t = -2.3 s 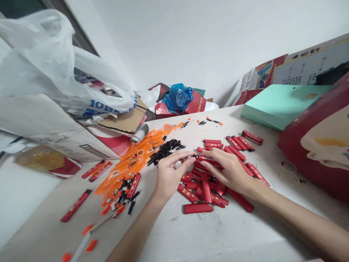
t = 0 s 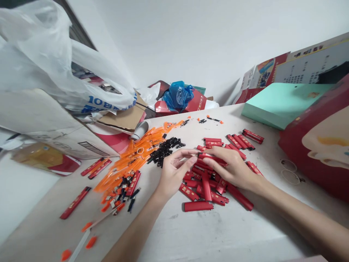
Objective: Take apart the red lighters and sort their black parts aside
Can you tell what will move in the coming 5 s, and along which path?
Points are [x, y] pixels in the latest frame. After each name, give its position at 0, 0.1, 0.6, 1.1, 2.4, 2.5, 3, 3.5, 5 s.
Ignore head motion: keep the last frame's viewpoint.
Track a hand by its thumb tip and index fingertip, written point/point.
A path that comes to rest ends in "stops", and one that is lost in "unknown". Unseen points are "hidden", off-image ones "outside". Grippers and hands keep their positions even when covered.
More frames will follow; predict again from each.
red lighter: [211, 158] [226, 136] [237, 138] [246, 141] hidden hidden hidden hidden hidden
red lighter: hidden hidden hidden [217, 150] [232, 132] [243, 130] [235, 128] [245, 125] [232, 138]
thin black lighter part: hidden hidden hidden hidden [189, 137] [189, 137] [190, 132] [188, 133] [200, 149]
left hand: [196, 158]/[197, 154] [194, 157]/[195, 152] [181, 158]/[184, 151] [179, 158]/[180, 150] [178, 152]/[179, 150] [182, 147]/[184, 142] [189, 136]/[192, 136] [185, 136]/[190, 135] [202, 153]/[200, 145]
right hand: [207, 160]/[201, 158] [221, 140]/[217, 138] [237, 139]/[240, 142] [213, 152]/[212, 151] [227, 132]/[231, 136] [234, 124]/[238, 133] [229, 124]/[222, 132] [240, 116]/[231, 125] [223, 134]/[219, 137]

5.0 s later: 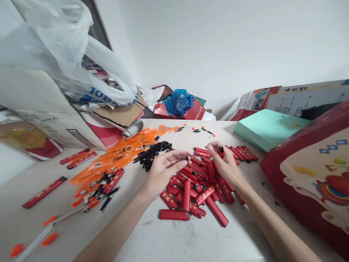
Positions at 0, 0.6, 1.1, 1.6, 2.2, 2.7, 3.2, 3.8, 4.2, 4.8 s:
red lighter: [220, 153] [197, 168] [194, 167] [194, 166] [197, 167] stops
left hand: [188, 162]/[188, 154] [186, 162]/[182, 155] [183, 157]/[178, 155] [186, 159]/[177, 149] [186, 161]/[179, 150] [186, 161]/[178, 152] [188, 162]/[179, 153] [187, 162]/[180, 156] [189, 165]/[186, 163] [188, 163]/[187, 165]
right hand: [211, 147]/[208, 150] [190, 171]/[187, 165] [189, 171]/[184, 162] [190, 170]/[187, 162] [190, 170]/[187, 159] [191, 170]/[189, 160] stops

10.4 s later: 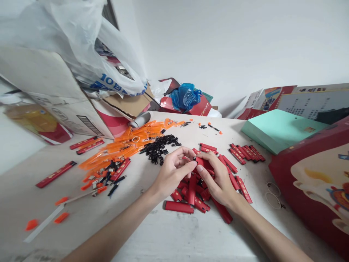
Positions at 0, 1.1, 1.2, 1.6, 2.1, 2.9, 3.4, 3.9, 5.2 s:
red lighter: [203, 164] [205, 165] [205, 166] [205, 165] [204, 166] [204, 167] [202, 163] [209, 153] [202, 158]
small black lighter part: hidden hidden hidden hidden hidden hidden hidden [164, 146] [193, 154]
left hand: [198, 162]/[195, 159] [201, 164]/[198, 160] [200, 164]/[198, 160] [199, 164]/[197, 161] [199, 165]/[197, 162] [199, 165]/[194, 164] [198, 161]/[194, 160] [162, 148]/[164, 148] [192, 159]/[193, 153]
right hand: [199, 169]/[194, 158] [202, 170]/[197, 160] [202, 170]/[197, 159] [201, 171]/[197, 161] [201, 171]/[197, 162] [201, 173]/[196, 163] [199, 168]/[195, 160] [208, 155]/[204, 151] [200, 162]/[196, 153]

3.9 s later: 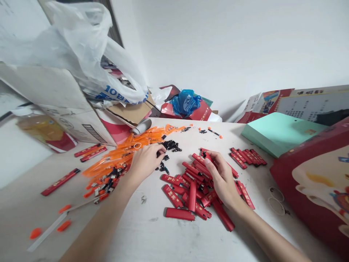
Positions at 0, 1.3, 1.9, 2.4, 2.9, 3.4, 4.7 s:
red lighter: [209, 158] [202, 164] stops
small black lighter part: [165, 151] [193, 160] [191, 160] [192, 159] [192, 159] [192, 159] [194, 161]
left hand: [163, 154]/[165, 154] [192, 164]/[193, 159] [194, 164]/[187, 154] [193, 163]/[191, 158] [192, 162]/[191, 158] [192, 162]/[191, 158] [193, 165]/[194, 162]
right hand: [207, 160]/[204, 156] [199, 167]/[196, 158] stops

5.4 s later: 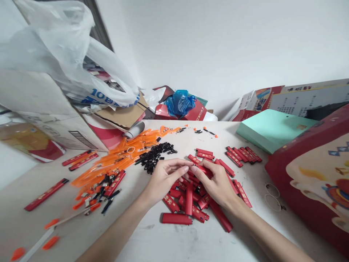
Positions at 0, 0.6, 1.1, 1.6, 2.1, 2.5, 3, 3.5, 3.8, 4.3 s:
red lighter: [202, 170] [222, 159] [217, 159] [215, 160] [215, 163] [215, 165] stops
small black lighter part: hidden hidden hidden hidden hidden hidden hidden [166, 159] [166, 159] [168, 150]
left hand: [188, 167]/[191, 165] [161, 159]/[163, 156] [167, 155]/[168, 155] [170, 160]/[170, 160] [173, 159]/[176, 150] [172, 159]/[178, 153] [172, 160]/[177, 157] [165, 161]/[170, 157] [164, 161]/[168, 160] [171, 153]/[168, 150]
right hand: [194, 168]/[199, 177] [220, 151]/[221, 164] [217, 149]/[218, 166] [215, 150]/[214, 166] [215, 152]/[212, 168] [213, 155]/[210, 172] [213, 154]/[210, 172] [213, 154]/[209, 172] [212, 155]/[209, 173] [212, 156]/[210, 176]

